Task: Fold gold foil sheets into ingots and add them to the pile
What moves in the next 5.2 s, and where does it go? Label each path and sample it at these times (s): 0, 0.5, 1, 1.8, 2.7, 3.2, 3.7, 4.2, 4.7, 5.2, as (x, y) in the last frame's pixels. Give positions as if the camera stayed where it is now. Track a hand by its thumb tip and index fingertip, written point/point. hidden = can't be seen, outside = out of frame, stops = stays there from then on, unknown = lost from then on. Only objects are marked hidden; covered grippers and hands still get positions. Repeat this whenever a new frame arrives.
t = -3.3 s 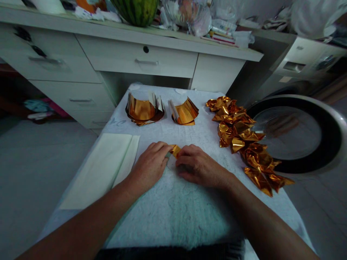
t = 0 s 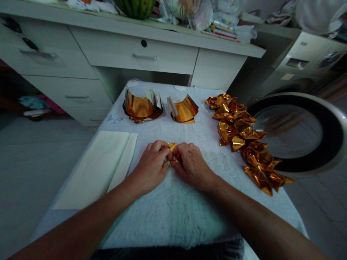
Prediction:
left hand: (166, 161)/(172, 161) (166, 160)/(171, 161) (165, 161)/(171, 162) (166, 159)/(172, 154) (161, 157)/(170, 154) (166, 157)/(170, 160) (167, 159)/(170, 161) (167, 160)/(170, 163) (165, 156)/(170, 156) (166, 157)/(167, 157)
right hand: (175, 161)/(175, 159) (178, 161)/(174, 154) (185, 167)/(176, 157) (175, 164)/(174, 164) (189, 156)/(183, 159) (186, 161)/(182, 159) (188, 157)/(183, 158) (187, 156)/(181, 159) (186, 155)/(180, 157) (186, 153)/(181, 154)

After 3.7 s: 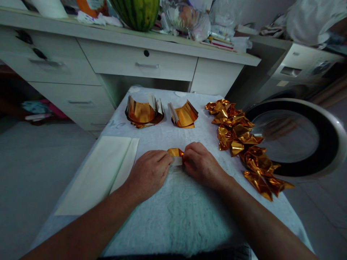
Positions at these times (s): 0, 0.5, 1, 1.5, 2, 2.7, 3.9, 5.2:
folded gold foil ingot: (176, 155) (175, 154) (174, 153) (175, 156) (175, 157) (176, 157) (175, 157) (170, 159)
left hand: (168, 163)/(171, 166) (168, 165)/(170, 167) (166, 161)/(171, 161) (167, 162)/(168, 162) (167, 163)/(165, 164) (166, 160)/(165, 164) (167, 161)/(165, 162) (159, 161)/(168, 160)
right hand: (188, 162)/(184, 163) (187, 161)/(182, 164) (186, 160)/(180, 162) (186, 158)/(182, 158) (187, 158)/(184, 158) (186, 156)/(184, 158) (184, 154)/(184, 157) (174, 159)/(178, 159)

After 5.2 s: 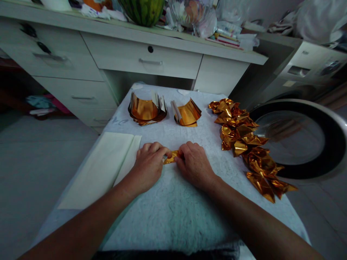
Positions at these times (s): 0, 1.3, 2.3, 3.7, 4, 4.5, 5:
left hand: (161, 158)/(170, 158) (163, 161)/(170, 158) (162, 160)/(170, 158) (171, 159)/(173, 154) (172, 156)/(173, 154) (165, 152)/(172, 150) (167, 152)/(172, 152)
right hand: (176, 157)/(180, 157) (187, 156)/(184, 153) (184, 156)/(182, 158) (184, 158)/(182, 157) (183, 156)/(183, 157) (187, 155)/(185, 153) (187, 156)/(184, 155)

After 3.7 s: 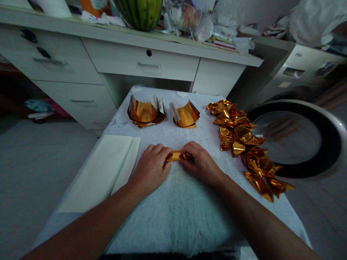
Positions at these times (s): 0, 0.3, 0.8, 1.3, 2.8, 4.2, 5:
folded gold foil ingot: (177, 156) (177, 154) (174, 154) (177, 155) (183, 157) (187, 163) (186, 160)
left hand: (170, 160)/(173, 156) (171, 158)/(172, 155) (165, 154)/(171, 152) (167, 154)/(171, 154) (172, 155)/(172, 153) (176, 164)/(174, 162) (172, 163)/(177, 167)
right hand: (183, 159)/(182, 159) (182, 157)/(183, 158) (186, 156)/(184, 154) (187, 157)/(183, 157) (195, 160)/(193, 157) (200, 162)/(200, 157) (198, 159)/(196, 157)

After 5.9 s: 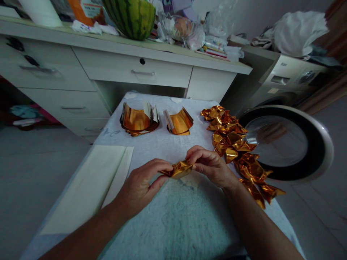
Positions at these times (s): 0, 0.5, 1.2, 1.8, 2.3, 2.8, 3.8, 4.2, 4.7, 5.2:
folded gold foil ingot: (181, 169) (181, 169) (183, 170) (183, 168) (190, 150) (247, 122) hidden hidden hidden hidden
left hand: (165, 175)/(173, 173) (165, 174)/(170, 175) (167, 178)/(174, 183) (168, 175)/(173, 179) (162, 171)/(170, 156) (162, 172)/(170, 156) (165, 173)/(172, 164) (166, 174)/(174, 170) stops
right hand: (193, 167)/(192, 166) (194, 168)/(193, 165) (195, 169)/(197, 171) (192, 159)/(191, 159) (199, 153)/(202, 152) (250, 134)/(248, 132) (210, 148)/(206, 146) (191, 157)/(187, 156) (191, 129)/(192, 133) (192, 127)/(191, 130)

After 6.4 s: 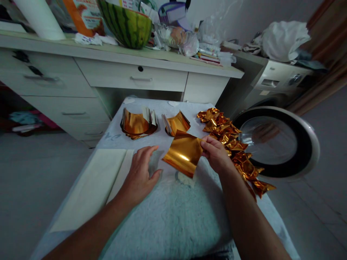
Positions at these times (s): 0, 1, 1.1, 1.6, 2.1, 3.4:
gold foil sheet with white back: (183, 153) (178, 162) (178, 163) (172, 164) (172, 166) (174, 160)
left hand: (157, 168)/(159, 148) (164, 176)/(167, 177) (165, 174)/(166, 175) (163, 172)/(164, 170) (164, 172)/(166, 163) (157, 169)/(164, 153)
right hand: (201, 142)/(204, 147) (189, 148)/(190, 145) (192, 146)/(193, 143) (185, 168)/(186, 169) (184, 162)/(186, 164) (189, 158)/(185, 152)

